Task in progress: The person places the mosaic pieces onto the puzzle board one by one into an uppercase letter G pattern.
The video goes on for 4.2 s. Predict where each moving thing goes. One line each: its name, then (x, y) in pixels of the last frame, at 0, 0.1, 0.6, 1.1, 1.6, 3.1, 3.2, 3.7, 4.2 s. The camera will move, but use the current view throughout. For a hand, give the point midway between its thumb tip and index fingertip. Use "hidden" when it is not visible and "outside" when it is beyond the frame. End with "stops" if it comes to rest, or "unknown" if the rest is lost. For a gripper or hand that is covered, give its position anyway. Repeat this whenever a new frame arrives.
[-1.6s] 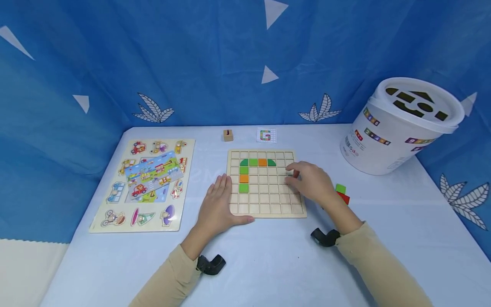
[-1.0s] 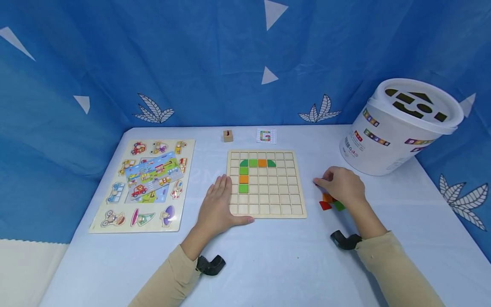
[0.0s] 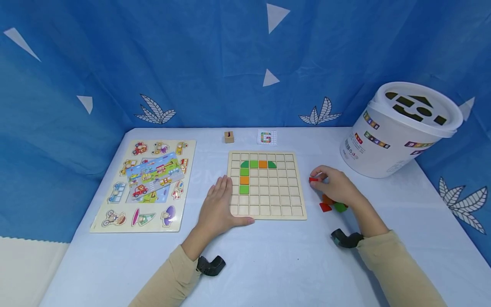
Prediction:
red quarter-circle tile: (314, 180) (308, 179) (272, 186) (247, 195) (244, 197) stops
right hand: (311, 182) (305, 181) (266, 190) (242, 199) (239, 202) (253, 198) (264, 195) (318, 189) (342, 194)

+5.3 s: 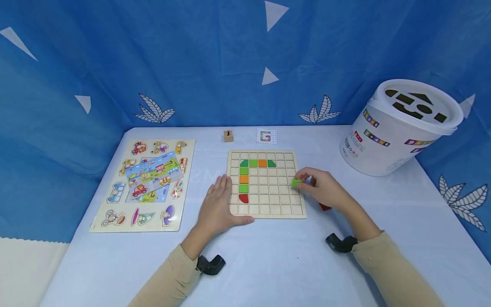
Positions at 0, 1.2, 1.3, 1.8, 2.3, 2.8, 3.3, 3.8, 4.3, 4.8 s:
light green square tile: (295, 183) (254, 197) stops
orange square tile: (327, 198) (327, 198) (327, 198) (327, 198) (326, 197) (326, 197) (318, 190) (277, 193) (264, 197) (264, 199)
right hand: (296, 184) (251, 201) (251, 202) (257, 203) (301, 193) (325, 199) (317, 192) (274, 195) (261, 201) (261, 203)

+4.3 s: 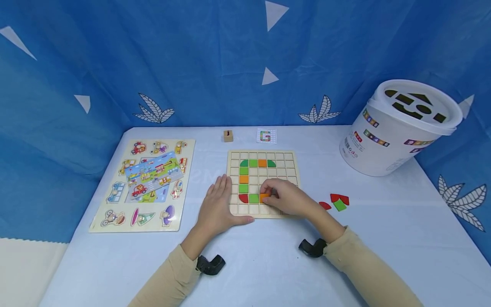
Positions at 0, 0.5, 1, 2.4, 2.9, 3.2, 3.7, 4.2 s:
red quarter-circle tile: (325, 206) (325, 206) hidden (323, 206) (323, 206) (320, 206) (321, 205) (315, 200)
right hand: (261, 201) (261, 203) (280, 195) (323, 208) (324, 211) (322, 210) (320, 209) (315, 204)

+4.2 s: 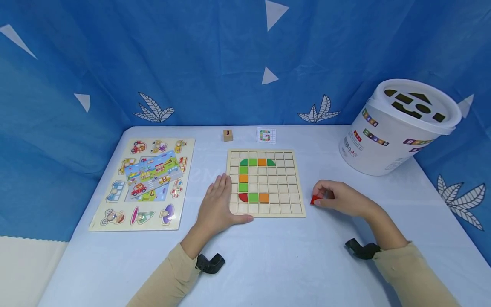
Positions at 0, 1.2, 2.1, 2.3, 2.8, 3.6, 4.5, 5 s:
red quarter-circle tile: (315, 200) (274, 197) stops
light green square tile: (339, 204) (339, 204) (339, 204) (339, 204) (339, 204) (339, 204) (334, 204) (326, 202)
right hand: (314, 203) (271, 200) (271, 202) (271, 202) (273, 199) (342, 201) (332, 206) (325, 206)

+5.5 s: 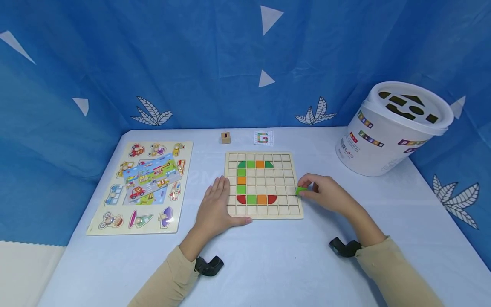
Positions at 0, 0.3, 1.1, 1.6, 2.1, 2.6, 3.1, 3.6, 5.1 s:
light green square tile: (301, 191) (282, 188) (270, 190) stops
red quarter-circle tile: (331, 197) (331, 197) (331, 197) (332, 196) (332, 196) (328, 195) (325, 195) (323, 194) (269, 181)
right hand: (299, 193) (279, 191) (269, 193) (298, 191) (331, 200) (328, 199) (326, 199) (322, 198) (268, 181)

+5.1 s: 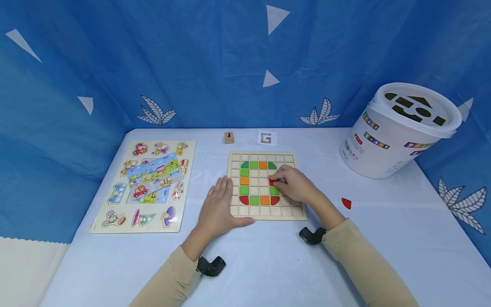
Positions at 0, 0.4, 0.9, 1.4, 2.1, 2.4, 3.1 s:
red quarter-circle tile: (347, 203) (347, 203) (347, 203) (347, 205) (329, 197) (307, 188) (268, 182)
right hand: (271, 182) (288, 186) (338, 203) (346, 208) (330, 199) (307, 190) (268, 183)

